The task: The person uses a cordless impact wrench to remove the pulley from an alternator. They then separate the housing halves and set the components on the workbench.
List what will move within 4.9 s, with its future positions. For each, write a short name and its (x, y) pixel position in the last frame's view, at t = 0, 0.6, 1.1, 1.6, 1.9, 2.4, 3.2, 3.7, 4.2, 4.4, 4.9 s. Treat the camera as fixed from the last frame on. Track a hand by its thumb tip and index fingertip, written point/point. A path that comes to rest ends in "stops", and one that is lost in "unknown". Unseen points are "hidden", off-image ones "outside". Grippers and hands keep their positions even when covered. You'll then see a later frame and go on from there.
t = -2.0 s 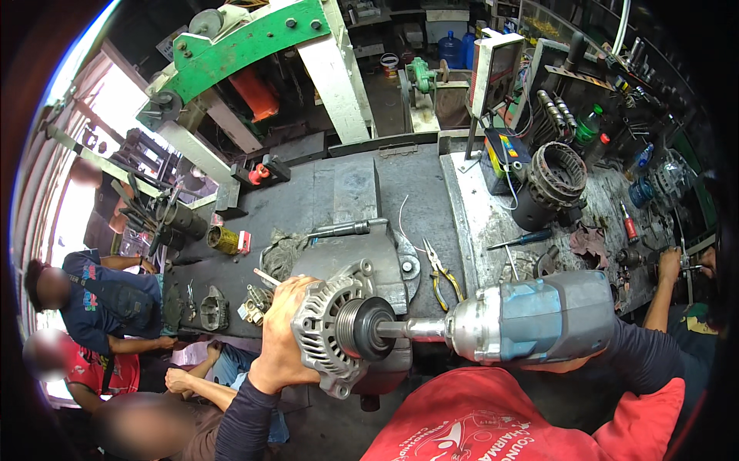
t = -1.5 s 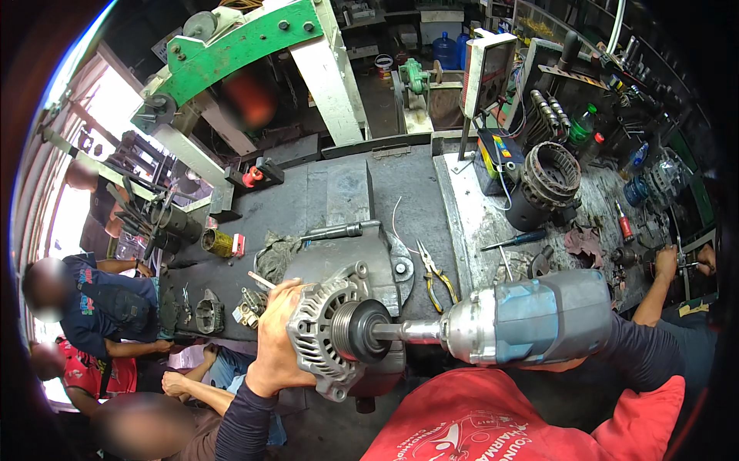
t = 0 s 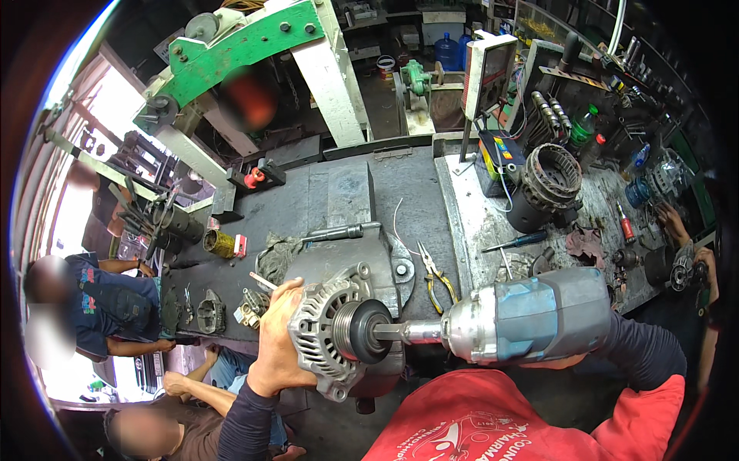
silver alternator housing with rotor: (326, 330) (331, 331) (341, 334) (338, 332) (337, 332) (340, 332) (347, 331) (350, 327) stops
black grooved pulley: (363, 331) (367, 329) (374, 328) (375, 327) (374, 326) (376, 326) (384, 321) stops
blue cordless impact wrench: (522, 317) (528, 312) (535, 307) (537, 306) (537, 305) (539, 301) (549, 292) (568, 271) (582, 256) stops
left hand: (339, 362)/(327, 302) (343, 362)/(330, 299) (341, 360)/(330, 299) (336, 359)/(325, 294) (337, 360)/(325, 295) (339, 357)/(327, 297) (335, 352)/(323, 288) (346, 347)/(330, 285) (345, 345)/(323, 289) (346, 345)/(325, 289) (346, 346)/(324, 282)
right hand: (513, 360)/(491, 329) (509, 360)/(487, 330) (512, 360)/(485, 337) (518, 358)/(491, 338) (518, 359)/(491, 341) (520, 355)/(496, 333) (525, 346)/(507, 325) (542, 330)/(530, 298) (552, 322)/(537, 288) (554, 321)/(540, 288) (556, 319)/(537, 281)

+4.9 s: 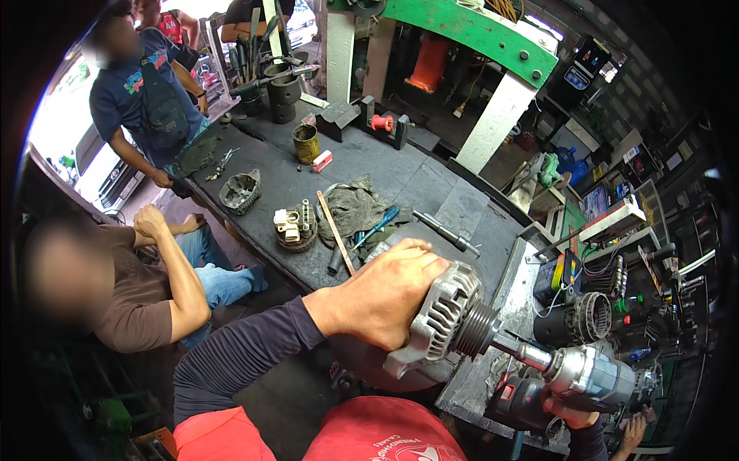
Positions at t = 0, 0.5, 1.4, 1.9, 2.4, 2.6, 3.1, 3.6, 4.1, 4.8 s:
silver alternator housing with rotor: (441, 315) (441, 314) (439, 313) (438, 312) (436, 314) (433, 315) (441, 322) (460, 325) (438, 323) (436, 324)
black grooved pulley: (478, 331) (478, 330) (478, 330) (478, 329) (474, 332) (467, 334) (475, 333) (494, 333) (477, 322) (471, 313)
blue cordless impact wrench: (587, 378) (588, 379) (591, 375) (590, 375) (575, 383) (566, 384) (553, 360) (556, 343) (547, 320) (533, 282)
left hand: (410, 330)/(449, 266) (415, 325)/(444, 269) (414, 330)/(445, 266) (413, 329)/(444, 265) (405, 324)/(443, 270) (406, 330)/(442, 268) (421, 343)/(448, 271) (432, 332)/(453, 278) (429, 350)/(436, 282) (416, 350)/(414, 294)
right hand: (541, 410)/(544, 377) (539, 411)/(542, 380) (543, 402)/(549, 373) (544, 402)/(549, 377) (526, 408)/(540, 369) (523, 410)/(537, 364) (517, 377)/(528, 342) (524, 349)/(533, 316) (523, 336)/(533, 299) (509, 306)/(521, 273)

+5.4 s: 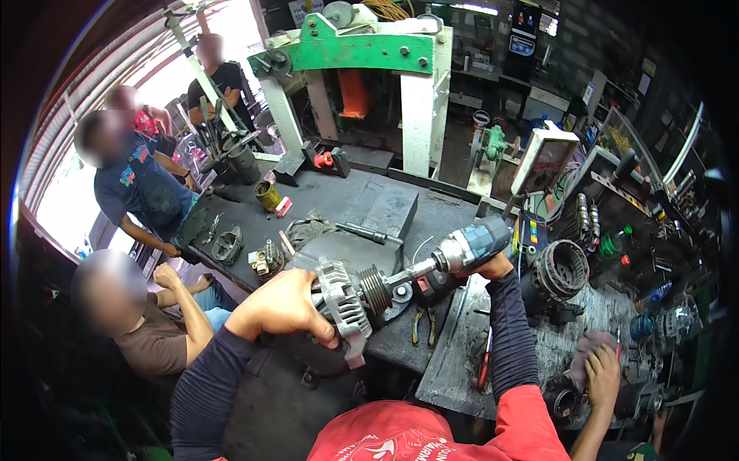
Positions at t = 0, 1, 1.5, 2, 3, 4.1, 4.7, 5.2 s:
silver alternator housing with rotor: (339, 305) (326, 297) (331, 296) (333, 294) (323, 291) (287, 337) (278, 347) (291, 364)
black grooved pulley: (373, 289) (361, 296) (367, 295) (371, 296) (416, 285) (453, 253) stops
blue cordless impact wrench: (470, 247) (485, 295) (492, 298) (506, 299) (516, 288) (533, 284) stops
left hand: (333, 344)/(326, 307) (310, 306)/(314, 257) (312, 305)/(319, 256) (318, 303)/(324, 257) (315, 315)/(303, 260) (256, 360)/(283, 326) (268, 364)/(291, 330) (281, 376)/(296, 346)
right hand: (456, 279)/(452, 237) (461, 336)/(456, 314) (466, 337)/(461, 315) (478, 336)/(475, 303) (486, 327)/(481, 289) (507, 312)/(504, 286) stops

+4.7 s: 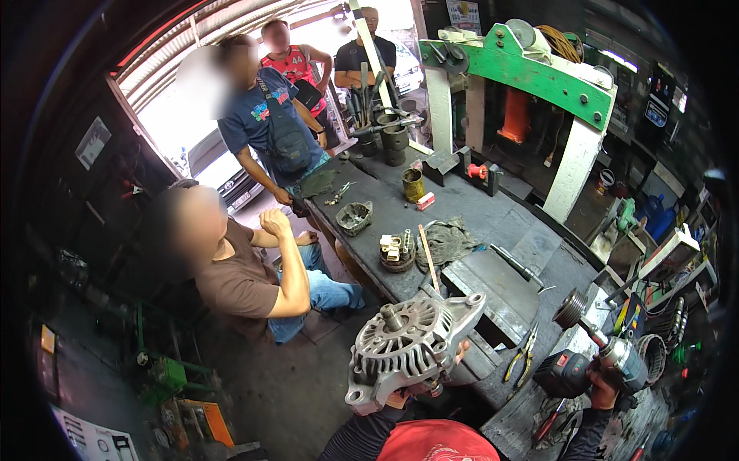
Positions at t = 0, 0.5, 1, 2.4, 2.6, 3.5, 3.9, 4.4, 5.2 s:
silver alternator housing with rotor: (406, 346) (398, 361) (383, 320) (408, 307) (423, 301) (444, 295) (440, 304) (440, 298) (480, 207)
black grooved pulley: (570, 310) (573, 309) (598, 328) (593, 343) (590, 340) (576, 348) (567, 356) (566, 406) (561, 396)
blue cordless impact wrench: (621, 364) (622, 363) (631, 370) (630, 376) (630, 376) (622, 380) (619, 384) (627, 394) (622, 402)
left hand: (389, 359)/(427, 334) (382, 370)/(409, 346) (381, 346)/(371, 318) (408, 326)/(377, 285) (422, 315)/(387, 265) (453, 316)/(434, 252) (440, 306)/(427, 258) (449, 294)/(438, 248) (480, 224)/(477, 199)
right hand: (593, 380)/(594, 358) (594, 380)/(597, 355) (602, 390)/(609, 363) (595, 400)/(605, 370) (594, 399)/(602, 369) (586, 400)/(593, 371) (582, 400)/(593, 382) (611, 409)/(600, 400) (584, 420)/(594, 405)

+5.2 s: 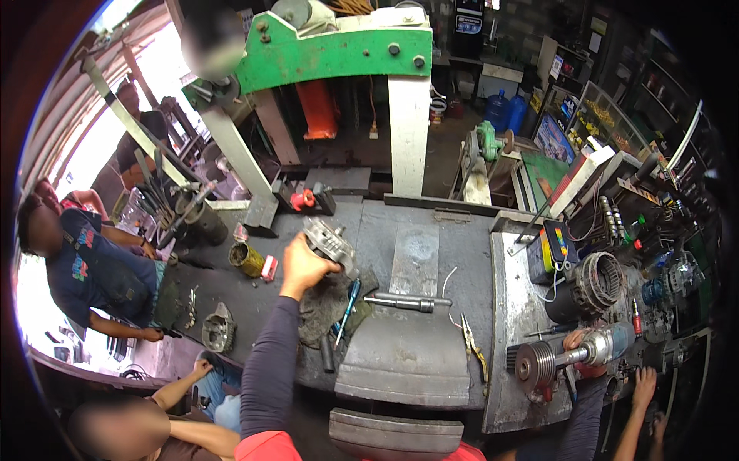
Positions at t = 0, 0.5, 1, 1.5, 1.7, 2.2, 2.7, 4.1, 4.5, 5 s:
silver alternator housing with rotor: (327, 244) (310, 257) (330, 264) stops
black grooved pulley: (535, 364) (522, 379) (470, 368) (494, 360) (512, 363) (514, 357) (516, 359) (526, 371) (527, 371) (524, 377)
blue cordless impact wrench: (604, 343) (602, 348) (586, 344) (591, 341) (636, 346) (636, 346) (623, 339) (612, 340) (612, 336) (618, 340)
left hand: (338, 266)/(318, 239) (328, 271)/(295, 270) (513, 404)/(533, 345) (519, 392)/(514, 337) (514, 391)/(517, 337) (519, 388)/(512, 336) (521, 384)/(517, 342) (527, 389)/(543, 346) (530, 392)/(542, 346) (539, 401)/(534, 359)
right hand: (573, 369)/(573, 349) (579, 352)/(570, 347) (544, 365)/(555, 333) (554, 367)/(566, 334) (587, 401)/(595, 384) (552, 368)/(557, 354) (538, 344)/(543, 348) (540, 343)/(543, 349) (541, 344)/(544, 350) (516, 407)/(528, 397)

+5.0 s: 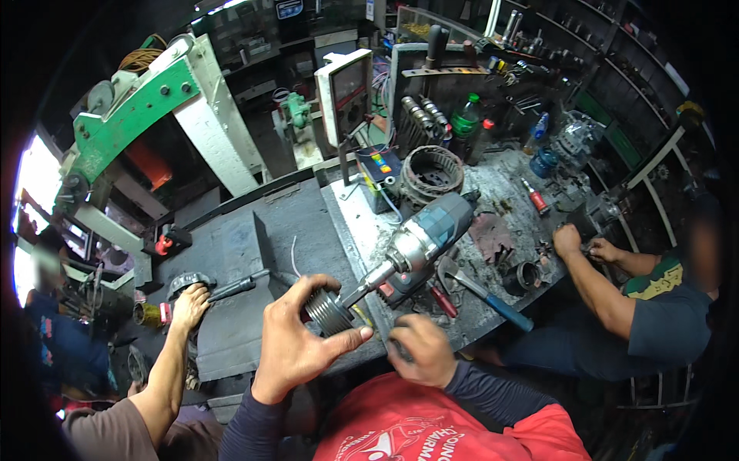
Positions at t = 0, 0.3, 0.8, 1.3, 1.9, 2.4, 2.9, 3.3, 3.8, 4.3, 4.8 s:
black grooved pulley: (329, 313) (340, 332) (330, 331) (339, 327) (333, 324) (350, 324) (347, 318) (359, 324) (355, 344) (365, 387) (375, 391)
claw hammer with blue handle: (473, 288) (473, 288) (478, 286) (488, 281) (425, 316) (479, 260) (476, 265) (452, 238) (482, 287) (444, 322) (444, 312)
left hand: (367, 333)/(335, 292) (368, 337)/(339, 297) (274, 310)/(319, 291) (293, 297)/(321, 299) (283, 298)/(316, 295) (288, 296)/(326, 296) (295, 298)/(331, 290) (328, 294)/(348, 297) (337, 310)/(351, 320) (351, 350)/(367, 363) (362, 350)/(379, 368)
right hand: (388, 344)/(389, 329) (345, 325)/(348, 314) (466, 304)/(470, 292) (483, 285)/(490, 279) (444, 315)/(441, 317) (463, 291)/(453, 299) (459, 289)/(461, 305) (447, 262)/(452, 278) (492, 301)/(492, 311) (444, 338)/(444, 323) (437, 334)/(438, 310)

